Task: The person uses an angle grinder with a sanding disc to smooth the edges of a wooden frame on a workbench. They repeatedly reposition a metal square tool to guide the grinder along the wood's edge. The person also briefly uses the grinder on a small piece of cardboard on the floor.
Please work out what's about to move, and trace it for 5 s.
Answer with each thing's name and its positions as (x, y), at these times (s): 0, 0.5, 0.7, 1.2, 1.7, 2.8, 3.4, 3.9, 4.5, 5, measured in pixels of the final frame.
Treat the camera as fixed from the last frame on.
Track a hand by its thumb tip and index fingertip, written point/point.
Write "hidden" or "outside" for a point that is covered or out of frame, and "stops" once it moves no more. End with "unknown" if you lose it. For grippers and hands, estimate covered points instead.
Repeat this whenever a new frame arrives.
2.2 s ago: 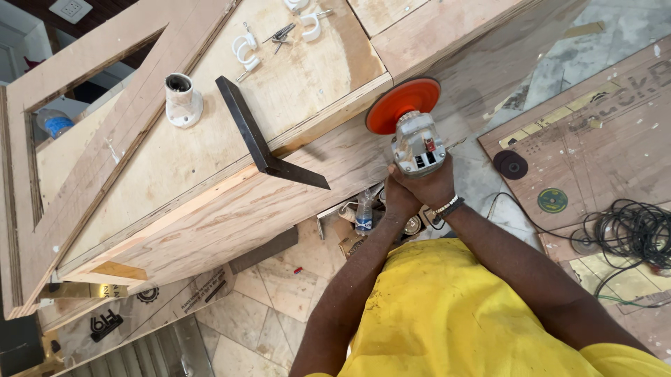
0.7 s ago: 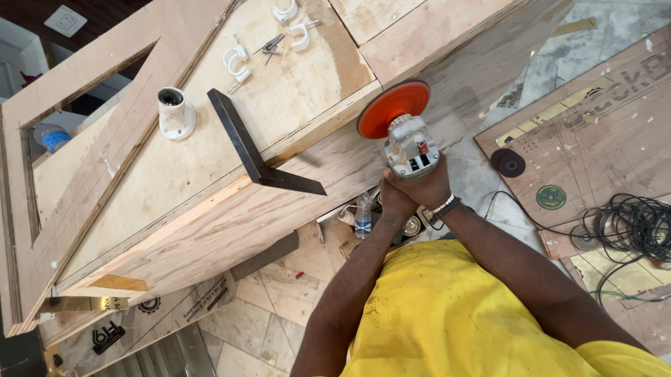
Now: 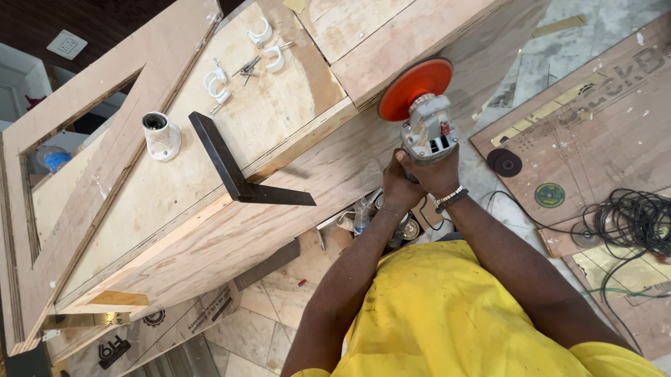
angle grinder with orange sanding disc: (427, 128) (479, 102) (481, 115) (358, 188) (356, 188) (443, 126) (503, 154) (359, 291) (277, 322) (292, 293)
black metal try square: (236, 186) (236, 186) (236, 186) (236, 186) (236, 186) (236, 186) (236, 186) (236, 186) (236, 186) (256, 189)
left hand: (437, 176)/(414, 151) (464, 163)/(438, 137) (461, 175)/(437, 146) (383, 215)/(377, 197) (381, 215)/(376, 199) (454, 169)/(431, 146) (484, 216)/(466, 171) (380, 335)/(367, 287) (311, 351)/(306, 333) (302, 336)/(304, 308)
right hand: (395, 156)/(410, 133) (443, 127)/(462, 104) (444, 136)/(461, 117) (332, 220)/(347, 195) (325, 222)/(340, 196) (412, 156)/(431, 133) (475, 177)/(480, 157) (354, 328)/(356, 295) (315, 302)/(324, 280) (212, 214)/(233, 181)

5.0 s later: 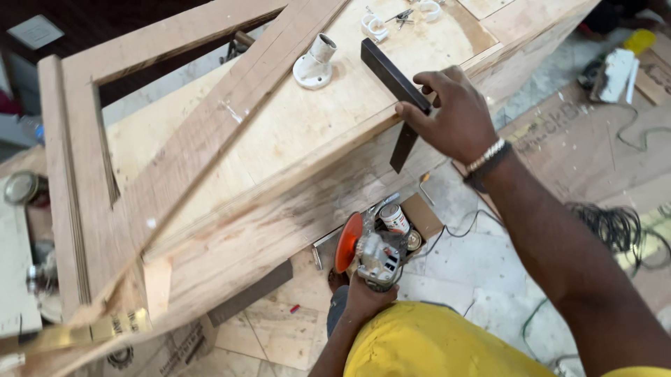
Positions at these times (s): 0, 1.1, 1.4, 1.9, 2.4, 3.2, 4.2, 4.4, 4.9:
angle grinder with orange sanding disc: (372, 253) (380, 248) (377, 244) (392, 238) (395, 223) (402, 220) (409, 216) stops
black metal try square: (413, 103) (412, 82) (449, 61) (450, 62) (494, 33) (502, 28) (539, 6) outside (557, 0)
left hand: (396, 289)/(383, 269) (375, 277)/(375, 235) (376, 269)/(377, 229) (392, 249)/(396, 214) (393, 245)/(396, 214) (397, 240)/(404, 215) (406, 238)/(410, 212) stops
right hand: (400, 107)/(421, 79) (408, 88)/(424, 79) (445, 65)/(468, 61) (448, 66)/(471, 64) (491, 33)/(512, 35) (509, 32)/(530, 35) (546, 16)/(564, 18) (567, 10)/(584, 18) (559, 9)/(577, 9)

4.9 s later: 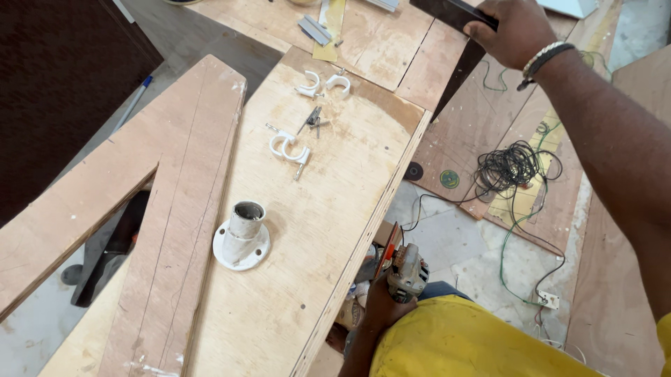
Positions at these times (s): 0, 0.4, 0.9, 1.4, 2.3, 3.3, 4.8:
angle grinder with orange sanding disc: (405, 272) (400, 281) (429, 260) (471, 226) (426, 191) (413, 176) (430, 159)
black metal try square: (470, 23) (476, 32) (465, 65) stops
left hand: (416, 299)/(406, 273) (414, 308)/(400, 278) (443, 308)/(425, 275) (464, 295)/(437, 263) (447, 223)/(429, 210) (436, 211)/(410, 202) (441, 205)/(408, 195)
right hand: (469, 28)/(482, 22) (500, 11)/(512, 28) (438, 301)/(427, 270) (476, 248)/(451, 232) (433, 228)/(430, 207) (417, 211)/(413, 191) (437, 189)/(428, 170)

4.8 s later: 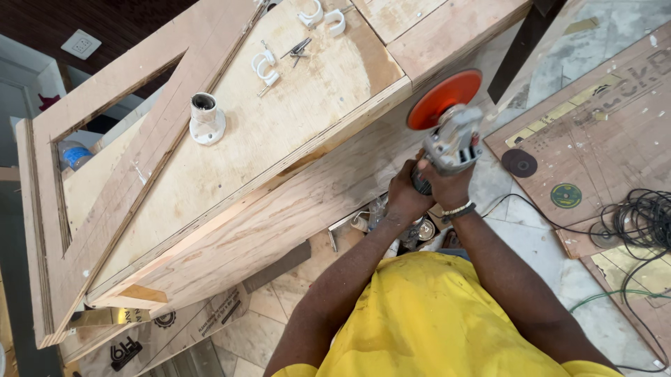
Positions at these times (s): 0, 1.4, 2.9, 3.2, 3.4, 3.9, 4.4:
angle grinder with orange sanding disc: (451, 136) (426, 142) (360, 236) (343, 245) (346, 247) (365, 272) (377, 282)
black metal try square: (533, 26) (533, 26) (533, 26) (501, 38) (482, 45) (399, 73) (451, 64)
left hand: (444, 193)/(421, 166) (432, 185)/(413, 166) (371, 283)/(364, 250) (346, 293)/(342, 260) (340, 298)/(340, 264) (339, 310)/(342, 275) (345, 316)/(353, 283)
right hand: (415, 164)/(431, 144) (397, 172)/(411, 151) (517, 104)/(523, 100) unknown

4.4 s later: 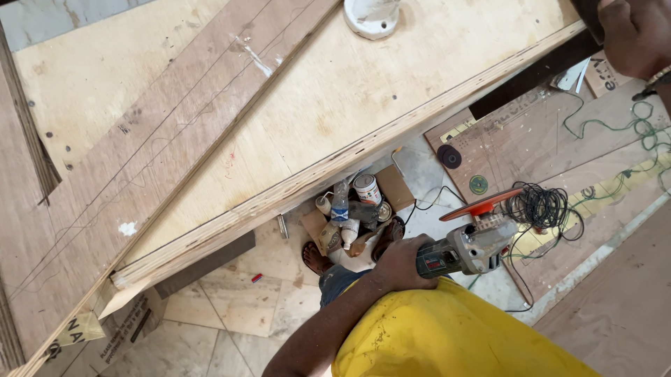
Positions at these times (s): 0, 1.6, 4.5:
angle grinder with orange sanding disc: (476, 241) (485, 230) (471, 219)
black metal try square: (566, 47) (548, 56) hidden
left hand: (436, 281)/(433, 248) (455, 269)/(450, 237) (443, 259)/(437, 228)
right hand: (622, 10)/(611, 22) (607, 29)/(617, 26) unknown

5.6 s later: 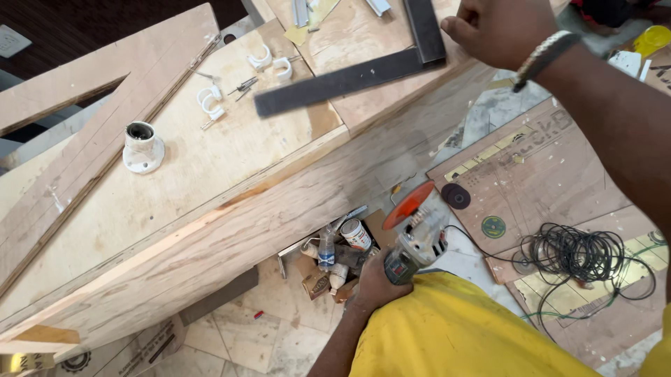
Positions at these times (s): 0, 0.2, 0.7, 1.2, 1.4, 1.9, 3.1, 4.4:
angle grinder with orange sanding disc: (417, 235) (421, 232) (455, 203) (402, 171) (405, 158) (440, 134) (405, 154) (528, 129)
left hand: (410, 283)/(396, 251) (418, 281)/(403, 249) (451, 249)/(437, 209) (429, 200)/(422, 184) (428, 191)/(421, 177) (455, 171)/(433, 147) (424, 190)/(415, 175) (517, 175)/(488, 155)
right hand: (456, 27)/(478, 31) (493, 138)/(491, 135) (428, 242)/(424, 216) (410, 201)/(408, 176) (411, 187)/(411, 165) (429, 166)/(430, 146) (413, 177)/(411, 154) (508, 143)/(512, 133)

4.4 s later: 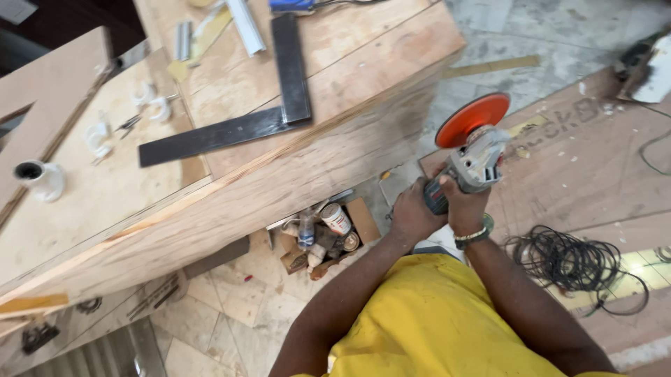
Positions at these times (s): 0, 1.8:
angle grinder with orange sanding disc: (472, 159) (453, 231)
black power cord: (571, 262) outside
left hand: (454, 210)/(429, 181) (460, 306)/(455, 289)
right hand: (439, 176)/(451, 162) outside

